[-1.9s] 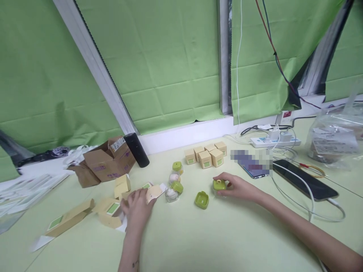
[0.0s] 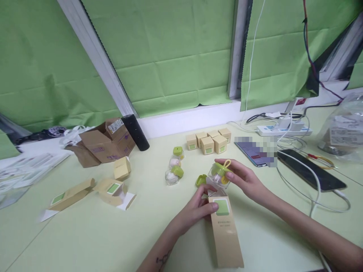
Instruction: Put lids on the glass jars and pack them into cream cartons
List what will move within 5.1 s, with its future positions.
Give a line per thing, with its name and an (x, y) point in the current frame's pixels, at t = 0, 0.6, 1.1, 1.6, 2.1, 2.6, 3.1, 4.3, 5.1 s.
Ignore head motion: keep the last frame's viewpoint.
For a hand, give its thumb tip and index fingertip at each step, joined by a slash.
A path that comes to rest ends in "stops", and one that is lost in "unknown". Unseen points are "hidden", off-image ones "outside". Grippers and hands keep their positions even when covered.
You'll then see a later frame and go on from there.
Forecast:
cream carton with green label: (223, 219) (195, 172) (202, 174) (201, 173) (206, 176) (212, 176) (209, 174) (205, 184) (211, 185)
clear jar with green lid and yellow loop: (219, 175) (230, 180) (228, 168) (229, 175) (225, 165) (227, 163) hidden (217, 174) hidden
left hand: (218, 205)/(217, 194) (182, 173)/(179, 174) (195, 177)/(189, 175) (191, 176)/(192, 176) (201, 182)/(175, 171) (195, 182)/(177, 167) (192, 181)/(190, 175) (193, 185)/(183, 170) (198, 184)/(211, 183)
right hand: (225, 172)/(215, 163) (224, 172)/(221, 173) (227, 167)/(223, 160) (231, 167)/(223, 163) (224, 170)/(224, 162) (230, 166)/(223, 161) (227, 168)/(223, 159) (223, 184)/(214, 165) (219, 188)/(211, 188)

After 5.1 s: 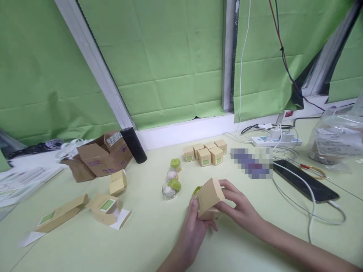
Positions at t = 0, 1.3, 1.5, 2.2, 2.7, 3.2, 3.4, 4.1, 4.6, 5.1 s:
cream carton with green label: (208, 199) (212, 224) (212, 220) (187, 163) (193, 163) stops
green square lid: (197, 191) (197, 191) (197, 191) (197, 191) (199, 196) (200, 202) (204, 201) (210, 202) stops
clear glass jar: (172, 177) (172, 177) (172, 177) (172, 177) (172, 177) (172, 171) (171, 168) hidden hidden (196, 178)
pale pink egg-shaped insert: (172, 175) (172, 175) (172, 175) (172, 175) (172, 175) (170, 169) (170, 166) hidden hidden (222, 181)
left hand: (195, 198)/(208, 197) (204, 205)/(225, 229) (203, 203)/(225, 223) (163, 188)/(152, 179) (176, 193)/(164, 179) (175, 173)/(169, 164) (175, 166)/(165, 155) (215, 182)/(232, 174) (214, 180)/(229, 174) (202, 179)/(193, 170)
right hand: (216, 202)/(208, 202) (216, 214)/(216, 214) (220, 223)/(223, 215) (191, 170)/(187, 159) (197, 206)/(189, 189) (211, 209)/(205, 209) (208, 208)/(201, 195) (221, 172)/(215, 177) (220, 174)/(214, 177) (222, 178)/(217, 173)

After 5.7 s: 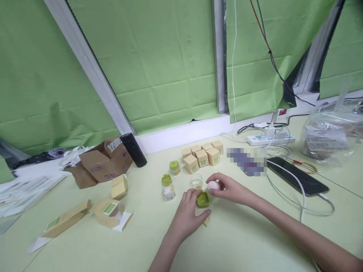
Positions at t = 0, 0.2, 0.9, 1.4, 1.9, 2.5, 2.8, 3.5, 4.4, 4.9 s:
green square lid: (202, 199) (201, 199) (187, 191) (199, 198) (202, 196) (203, 196) (201, 204) (202, 212) (191, 193) hidden
pale pink egg-shaped insert: (213, 186) (217, 199) hidden hidden hidden hidden hidden hidden (212, 189) (205, 205)
small yellow loop strap: (207, 222) (207, 222) (208, 218) (205, 195) (206, 199) (206, 204) (207, 206) hidden (195, 195) hidden
left hand: (208, 211)/(204, 193) (203, 208)/(201, 194) (187, 194)/(189, 183) (198, 199)/(205, 195) (201, 198)/(209, 199) (202, 200)/(206, 201) (206, 205)/(210, 210) (201, 209)/(204, 207) (188, 191)/(200, 192) (201, 199)/(211, 200)
right hand: (213, 192)/(209, 184) (219, 202)/(212, 198) (210, 217)/(210, 219) (207, 198)/(204, 194) (208, 200)/(207, 201) (207, 197)/(205, 201) (210, 207)/(201, 208) (209, 227)/(197, 204) (211, 193)/(206, 185) (205, 208)/(195, 202)

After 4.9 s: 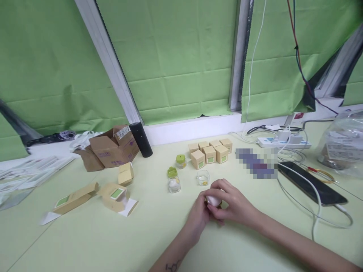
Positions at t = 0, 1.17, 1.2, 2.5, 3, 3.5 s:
pale pink egg-shaped insert: (213, 200) hidden hidden (214, 206) (213, 208) (209, 198)
left hand: (209, 194)/(218, 196) (220, 204)/(214, 189) (220, 205)/(215, 189) (214, 212)/(217, 191) (220, 212)/(218, 192) (217, 202)/(209, 187)
right hand: (212, 204)/(203, 196) (216, 206)/(210, 206) (216, 206)/(210, 206) (218, 211)/(209, 207) (216, 211)/(209, 207) (221, 205)/(205, 189)

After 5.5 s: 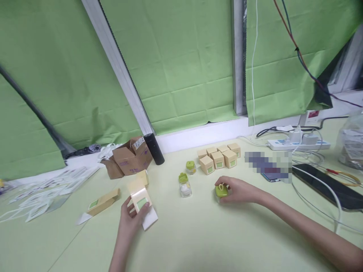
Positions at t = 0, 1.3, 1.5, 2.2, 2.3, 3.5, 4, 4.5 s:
cream carton with green label: (141, 200) (224, 201) (223, 200) (206, 192) (206, 191) (211, 191) (220, 197) (221, 198)
left hand: (151, 201)/(134, 195) (227, 205)/(215, 184) (227, 202)/(220, 187) (207, 186)/(205, 180) (205, 186)/(205, 181) (214, 193)/(211, 182) (222, 204)/(211, 186) (225, 208)/(217, 190)
right hand: (224, 200)/(217, 186) (222, 180)/(219, 178) (220, 182)/(219, 188) (219, 218)/(212, 196) (218, 214)/(210, 200) (217, 207)/(215, 175) (220, 188)/(215, 181) (219, 189)/(218, 187)

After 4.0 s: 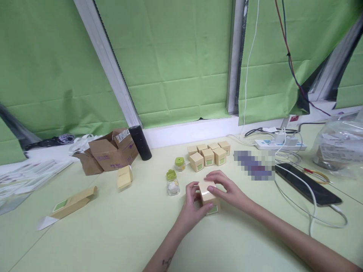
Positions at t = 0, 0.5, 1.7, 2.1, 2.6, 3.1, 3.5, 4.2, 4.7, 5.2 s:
cream carton with green label: (209, 196) (210, 198) hidden (181, 153) stops
cream carton with green label: (125, 178) (125, 178) (125, 178) (125, 178) (134, 180) (164, 197) (187, 203) (199, 206) stops
green square lid: (171, 175) (171, 175) (171, 175) (171, 175) (170, 178) (188, 183) (213, 191) stops
clear glass jar: (173, 188) (173, 188) (173, 188) (173, 188) (172, 191) (190, 198) (222, 205) (213, 183) (204, 171) hidden
white egg-shaped insert: (172, 187) (172, 187) (172, 187) (172, 187) (172, 190) (189, 197) (221, 204) (214, 183) (227, 183) (231, 184)
right hand: (210, 188)/(205, 180) (209, 188)/(207, 186) (212, 176)/(210, 178) (208, 187)/(207, 186) (174, 187)/(170, 181) (192, 210)/(180, 195) (226, 218)/(210, 200) (225, 165)/(220, 164) (224, 174)/(221, 172) (223, 176)/(220, 173)

